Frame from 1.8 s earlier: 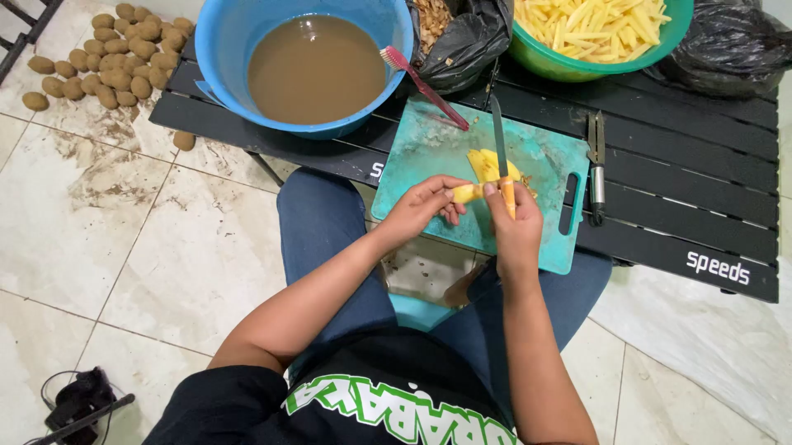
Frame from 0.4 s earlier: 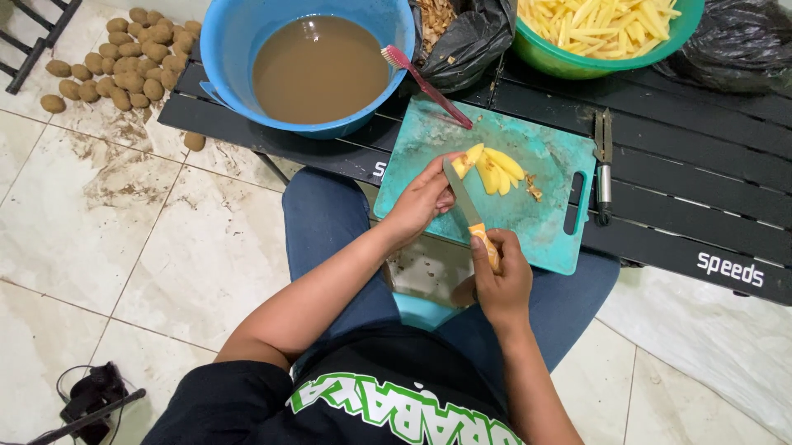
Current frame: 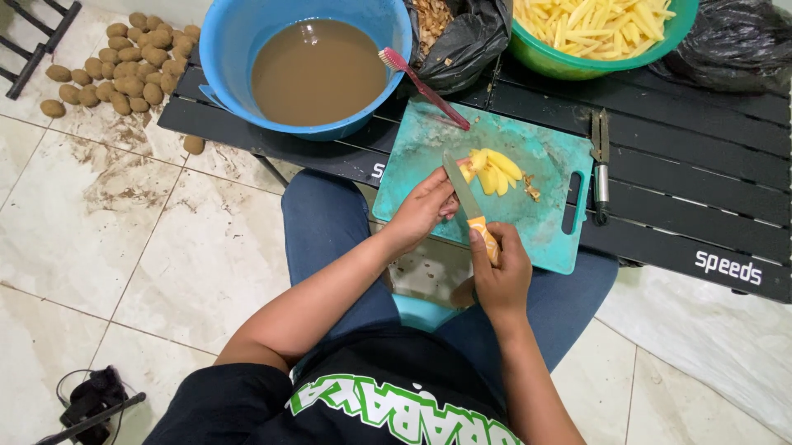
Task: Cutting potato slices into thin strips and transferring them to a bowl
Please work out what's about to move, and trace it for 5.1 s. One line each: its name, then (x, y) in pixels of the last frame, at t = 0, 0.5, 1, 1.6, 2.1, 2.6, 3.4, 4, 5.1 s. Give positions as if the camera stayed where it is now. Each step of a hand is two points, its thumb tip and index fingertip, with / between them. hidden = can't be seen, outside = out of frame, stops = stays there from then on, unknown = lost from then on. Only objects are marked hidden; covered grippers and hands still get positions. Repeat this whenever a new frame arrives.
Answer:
knife with orange handle: (471, 209) (468, 203) (473, 198) (476, 206) (476, 204) (487, 193) (474, 196) (478, 201) (473, 212)
left hand: (451, 185)/(469, 162) (449, 183)/(463, 174) (452, 189)/(467, 182) (445, 174)/(458, 157) (446, 174)/(462, 160) (453, 186)/(469, 174) (449, 181)/(463, 171) (441, 173)/(454, 162) (450, 181)/(466, 165)
right hand: (477, 232)/(485, 228) (472, 224)/(484, 219) (478, 218)/(488, 216) (481, 227)/(491, 222) (484, 224)/(492, 222) (489, 216)/(504, 213) (478, 217)/(488, 214) (484, 220)/(493, 220) (477, 234)/(489, 230)

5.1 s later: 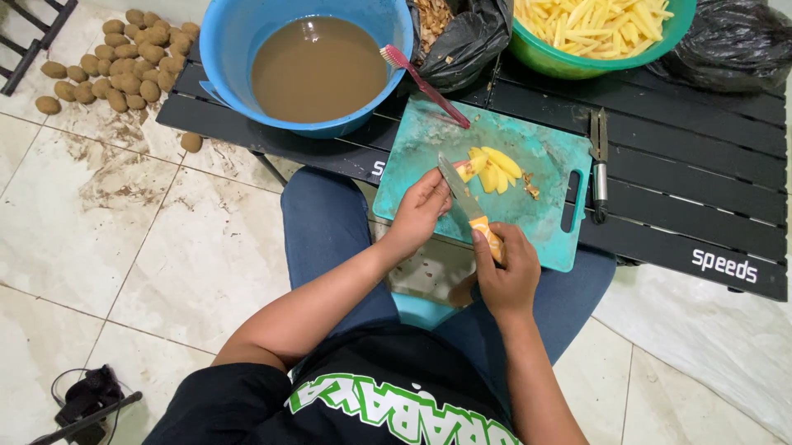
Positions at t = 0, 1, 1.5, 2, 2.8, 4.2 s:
knife with orange handle: (470, 210) (475, 200) (507, 191) (475, 204) (494, 185) (459, 197)
left hand: (447, 179)/(463, 163) (442, 182)/(455, 171) (435, 174)/(450, 161) (439, 177)/(451, 165) (429, 172)/(443, 158) (432, 184)/(443, 175)
right hand: (475, 231)/(486, 228) (480, 219)/(491, 221) (507, 216)/(518, 215) (476, 226)/(487, 225) (498, 212)/(508, 213) (463, 217)/(471, 219)

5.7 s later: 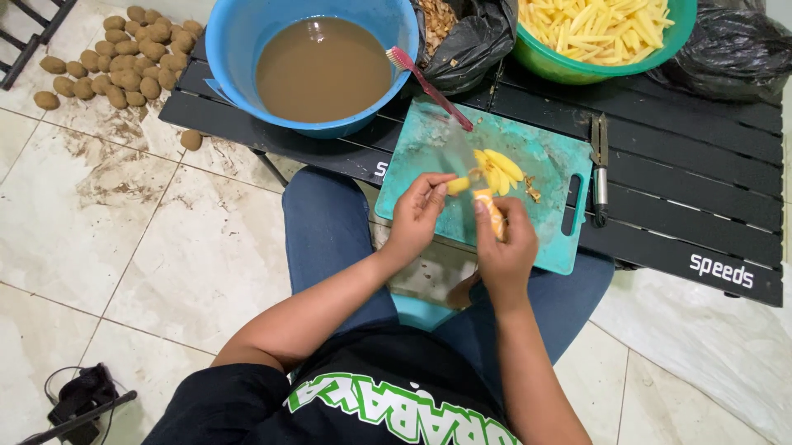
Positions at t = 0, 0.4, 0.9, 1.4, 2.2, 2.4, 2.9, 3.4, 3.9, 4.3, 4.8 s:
knife with orange handle: (478, 184) (514, 185) (484, 204) (483, 198) (481, 199) (479, 193) (491, 173) (473, 184) (476, 207) (493, 231) (518, 234)
peeled potato slice: (460, 184) (455, 169) (453, 168) (454, 172) (454, 175) (453, 177) (434, 171) (465, 192) (462, 196) (460, 192) (454, 172)
left hand: (444, 186)/(455, 177) (430, 172)/(442, 164) (433, 171)/(444, 165) (435, 173)/(445, 166) (434, 176)/(445, 168) (435, 177)/(444, 170) (408, 171)/(417, 164) (443, 196)/(456, 189) (441, 198)/(457, 192) (441, 195)/(454, 188) (436, 173)/(445, 169)
right hand: (479, 203)/(487, 207) (516, 210)/(518, 215) (492, 224)/(497, 226) (495, 217)/(495, 221) (490, 219)/(494, 222) (489, 212)/(490, 218) (486, 201)/(506, 200) (471, 215)/(485, 206) (479, 235)/(491, 228) (497, 260)/(507, 251) (517, 265)/(529, 256)

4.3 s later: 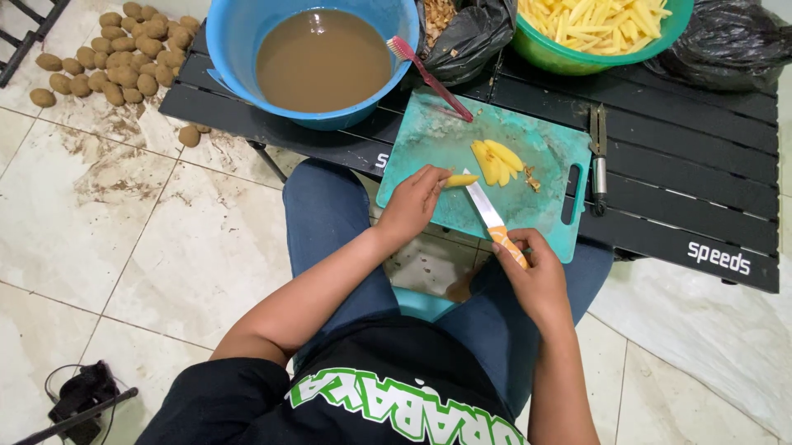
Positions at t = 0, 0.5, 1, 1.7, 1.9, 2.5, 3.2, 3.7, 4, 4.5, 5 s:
knife with orange handle: (493, 220) (517, 223) (505, 199) (476, 200) (472, 206) (474, 192) (477, 192) (464, 204) (462, 205) (462, 211) (494, 223)
peeled potato slice: (459, 180) (453, 161) (457, 152) (420, 160) (414, 170) (429, 169) (435, 171) stops
left hand: (440, 184)/(453, 177) (436, 162)/(444, 158) (434, 154)/(442, 151) (402, 159)/(412, 152) (404, 159)/(412, 159) (427, 187)/(424, 161) (424, 182)/(432, 173) (437, 181)/(434, 178) (438, 179)/(433, 179) (437, 177)/(435, 176) (438, 175)/(436, 172)
right hand: (496, 248)/(507, 240) (516, 253)/(528, 245) (521, 224)/(511, 224) (483, 228)/(488, 214) (483, 230)/(484, 215) (487, 215)/(487, 196) (492, 212)/(490, 194) (475, 227)/(474, 208) (468, 229)/(468, 213) (463, 244)/(464, 226) (516, 246)/(514, 231)

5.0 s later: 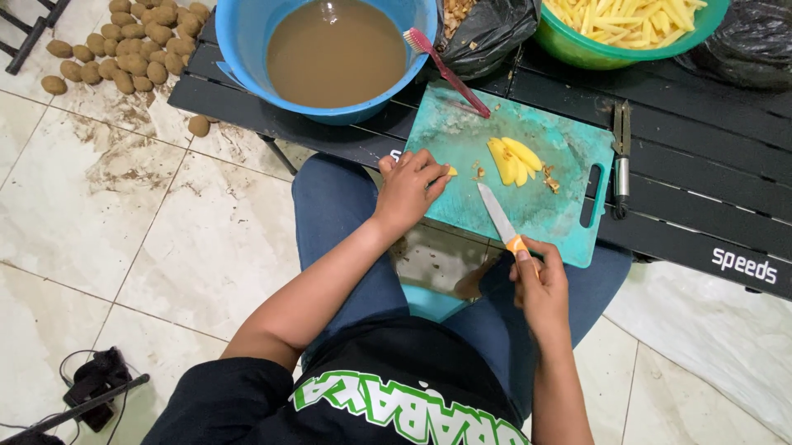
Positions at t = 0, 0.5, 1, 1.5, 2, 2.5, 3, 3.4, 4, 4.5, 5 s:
knife with orange handle: (505, 230) (499, 222) (517, 220) (484, 191) (464, 173) (472, 200) (481, 191) (462, 181) (475, 213) (482, 213) (483, 205)
left hand: (448, 179)/(446, 175) (439, 187)/(437, 155) (430, 188)/(434, 164) (450, 183)/(445, 164) (452, 184)/(445, 165) (452, 184)/(443, 164) (447, 179)/(446, 168) (447, 175)/(444, 168) (447, 174)/(442, 167) (442, 174)/(444, 169) (440, 173)/(442, 168)
right hand: (527, 254)/(525, 238) (512, 246)/(513, 228) (527, 246)/(532, 227) (491, 213)/(493, 193) (473, 190)/(469, 185) (487, 227)/(481, 213) (490, 215)/(486, 197) (471, 209)/(469, 191) (491, 250)/(486, 225) (493, 239)/(490, 219) (492, 224)/(490, 207)

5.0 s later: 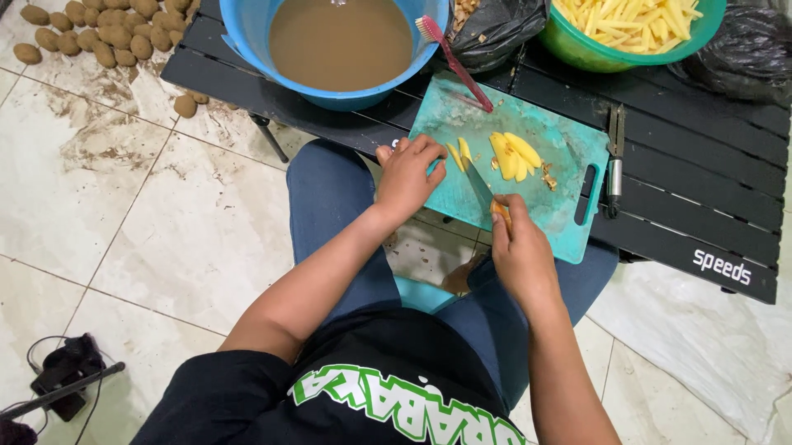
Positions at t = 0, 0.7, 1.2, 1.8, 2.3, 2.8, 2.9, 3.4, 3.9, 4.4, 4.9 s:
knife with orange handle: (488, 199) (477, 184) (497, 189) (483, 191) (469, 170) (477, 182) (478, 183) (501, 220) (510, 186) (492, 193) (533, 181)
peeled potato slice: (459, 156) (450, 158) (462, 159) (457, 160) (456, 162) (456, 160) (456, 159) (457, 159) (455, 158) (454, 164) (493, 144)
left hand: (442, 165)/(444, 160) (445, 162)/(440, 159) (443, 157)/(442, 144) (449, 166)/(449, 159) (455, 165)/(446, 158) (454, 165)/(446, 156) (455, 164)/(446, 157) (454, 165)/(446, 157) (434, 156)/(435, 148) (442, 168)/(442, 165) (459, 164)/(451, 141)
right hand: (496, 218)/(493, 201) (485, 210)/(485, 186) (506, 217)/(508, 193) (492, 213)/(490, 193) (480, 199)/(475, 174) (489, 208)/(483, 186) (488, 210)/(483, 189) (518, 247)/(509, 225) (534, 203)/(530, 186) (509, 202)/(506, 187) (547, 191)/(545, 174)

